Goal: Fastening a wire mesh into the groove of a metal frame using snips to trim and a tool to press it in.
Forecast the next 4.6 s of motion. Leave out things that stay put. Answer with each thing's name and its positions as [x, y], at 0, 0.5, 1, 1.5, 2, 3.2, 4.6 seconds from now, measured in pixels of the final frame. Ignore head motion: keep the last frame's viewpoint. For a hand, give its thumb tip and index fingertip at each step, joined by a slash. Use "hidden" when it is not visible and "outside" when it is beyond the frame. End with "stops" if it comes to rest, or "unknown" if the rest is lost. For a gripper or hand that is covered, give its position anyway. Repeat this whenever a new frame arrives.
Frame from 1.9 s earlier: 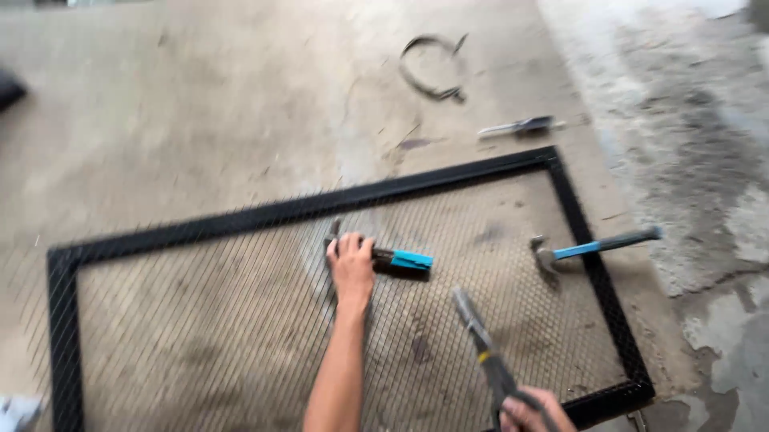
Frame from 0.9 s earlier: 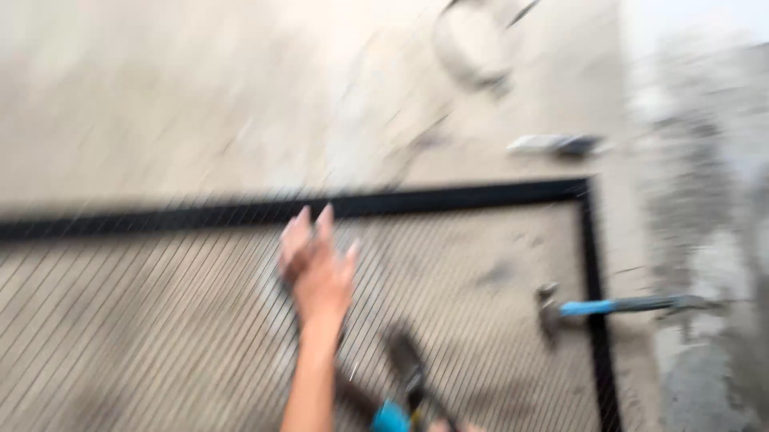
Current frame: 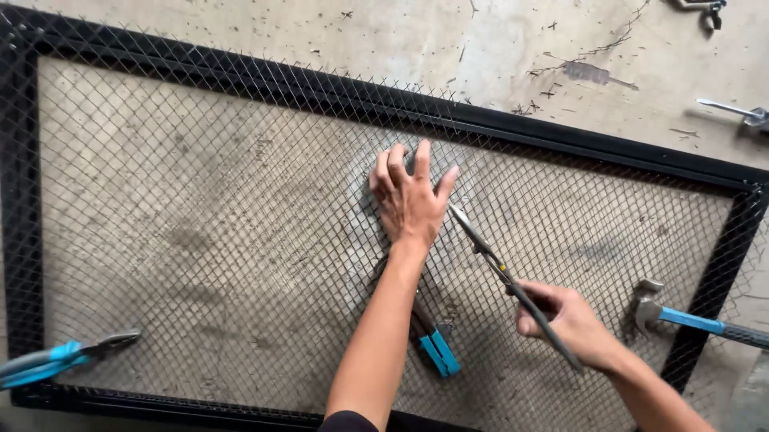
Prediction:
grey tin snips with yellow bands: [507, 276] [528, 180] [578, 164] [547, 142] [548, 139] [560, 144] [561, 147]
right hand: [518, 328]/[506, 302] [547, 229]/[538, 190] [608, 206]/[601, 161] [585, 179]/[570, 134] [589, 178]/[573, 128] [597, 184]/[587, 140] [597, 193]/[581, 139]

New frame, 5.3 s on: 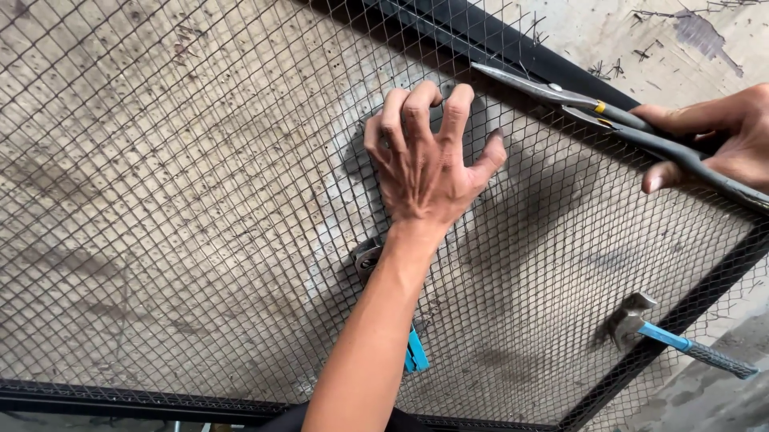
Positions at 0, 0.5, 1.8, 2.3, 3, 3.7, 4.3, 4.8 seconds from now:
grey tin snips with yellow bands: [606, 118] [594, 116] [582, 115] [577, 101] [566, 100] [520, 203] [492, 264] [479, 256]
left hand: [494, 135]/[460, 90] [493, 133]/[459, 91] [497, 134]/[464, 96] [500, 132]/[465, 93] [502, 131]/[466, 92] [496, 118]/[460, 86] [495, 103]/[460, 84] [509, 97]/[500, 103]
right hand: [641, 187]/[635, 117] [632, 182]/[626, 120] [624, 174]/[597, 119] [616, 167]/[628, 109] [606, 163]/[631, 104] unknown

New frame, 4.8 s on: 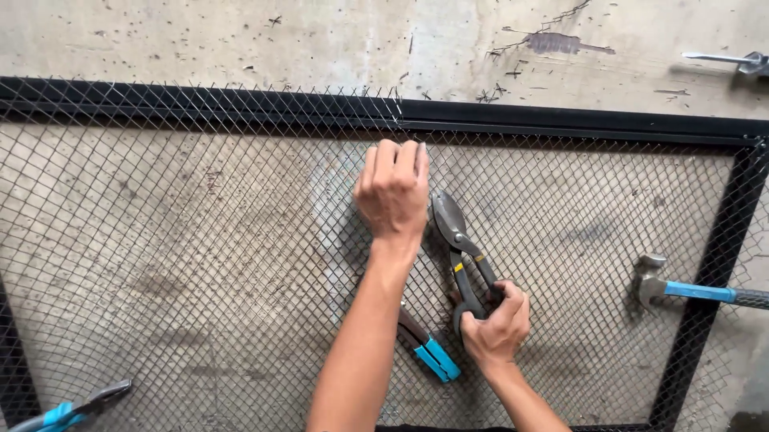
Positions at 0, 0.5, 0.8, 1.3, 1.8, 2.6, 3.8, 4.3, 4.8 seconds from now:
grey tin snips with yellow bands: [470, 266] [472, 273] [472, 276] [473, 276] [476, 274] [484, 248] [513, 134] [464, 135] [470, 115]
left hand: [418, 144]/[411, 151] [431, 150]/[420, 138] [420, 148]/[415, 145] [414, 136]/[409, 140] [351, 134]/[345, 125] [357, 156]/[327, 147] [369, 160]/[316, 149] [373, 161]/[315, 148] [366, 166]/[318, 149]
right hand: [476, 305]/[502, 286] [477, 314]/[502, 293] [478, 314]/[502, 295] [478, 312]/[502, 295] [461, 290]/[504, 293] [491, 301]/[495, 245] [560, 174]/[533, 118] [500, 186]/[493, 106] [514, 153]/[494, 115]

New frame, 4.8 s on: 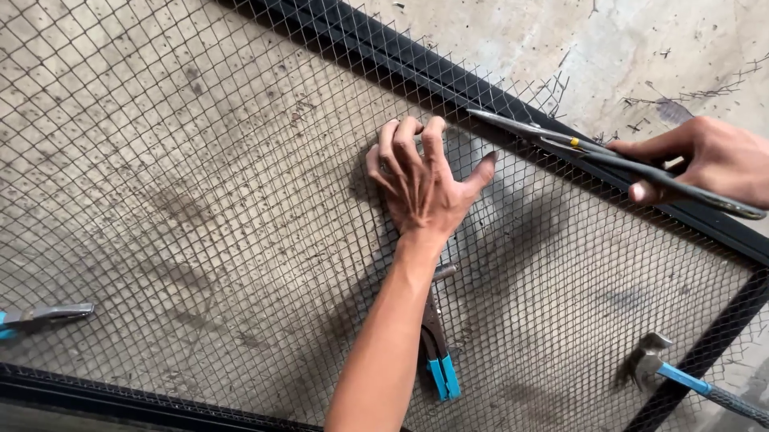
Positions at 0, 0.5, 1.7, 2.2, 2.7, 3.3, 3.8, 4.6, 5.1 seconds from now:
grey tin snips with yellow bands: [584, 149] [582, 147] [557, 144] [551, 137] [541, 132] [528, 125] [517, 115] [524, 119] [537, 122]
left hand: [493, 160]/[437, 121] [489, 155]/[436, 124] [490, 153]/[439, 120] [489, 154]/[437, 119] [483, 151]/[437, 119] [471, 149]/[437, 122] [468, 153]/[440, 124] [460, 156]/[440, 127] [456, 156]/[441, 127]
right hand: [624, 202]/[604, 158] [623, 194]/[603, 152] [584, 191]/[585, 181] [594, 179]/[577, 159] [576, 177]/[575, 155] [563, 161]/[564, 149] [557, 157]/[552, 136] [562, 156]/[564, 142] [582, 165]/[577, 153]

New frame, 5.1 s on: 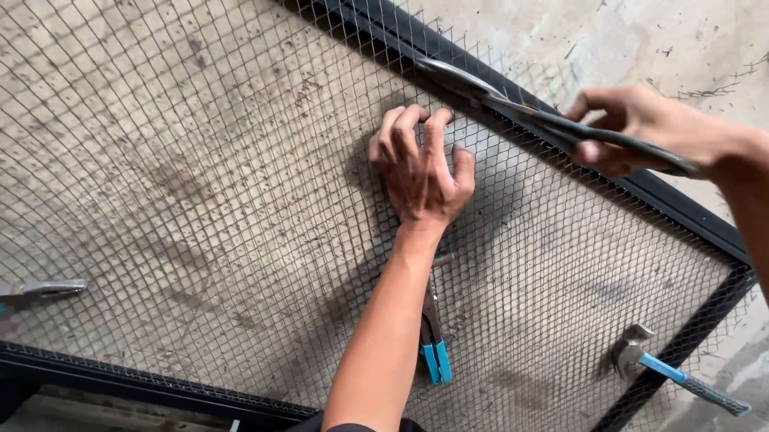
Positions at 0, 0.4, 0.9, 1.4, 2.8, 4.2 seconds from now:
grey tin snips with yellow bands: [536, 116] [640, 192] [508, 282] [502, 289] [524, 278] [596, 195]
left hand: [456, 146]/[442, 116] [465, 126]/[437, 113] [470, 121]/[432, 89] [468, 119]/[431, 86] [503, 182]/[502, 140] [500, 191]/[501, 146]
right hand: [578, 160]/[573, 148] [664, 265]/[664, 215] [483, 318]/[529, 295] [478, 305]/[526, 301] [502, 319]/[537, 289] [608, 258]/[626, 199]

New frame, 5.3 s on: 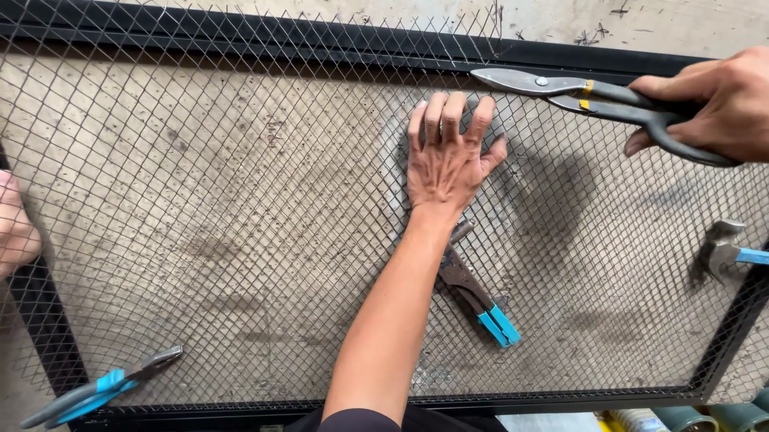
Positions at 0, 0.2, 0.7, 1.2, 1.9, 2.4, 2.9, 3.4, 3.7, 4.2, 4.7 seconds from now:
grey tin snips with yellow bands: [591, 97] [587, 97] [588, 92] [581, 87] [582, 87] [571, 76] [561, 74] [562, 76] [557, 72] [538, 77] [519, 74]
right hand: [627, 155]/[626, 94] [629, 156]/[615, 92] [630, 147]/[620, 84] [636, 141]/[612, 77] [625, 142]/[617, 77] [629, 129]/[606, 59] [619, 126]/[596, 57] [617, 126]/[597, 59] [612, 128]/[585, 58] [586, 128]/[573, 67] [571, 122]/[557, 63]

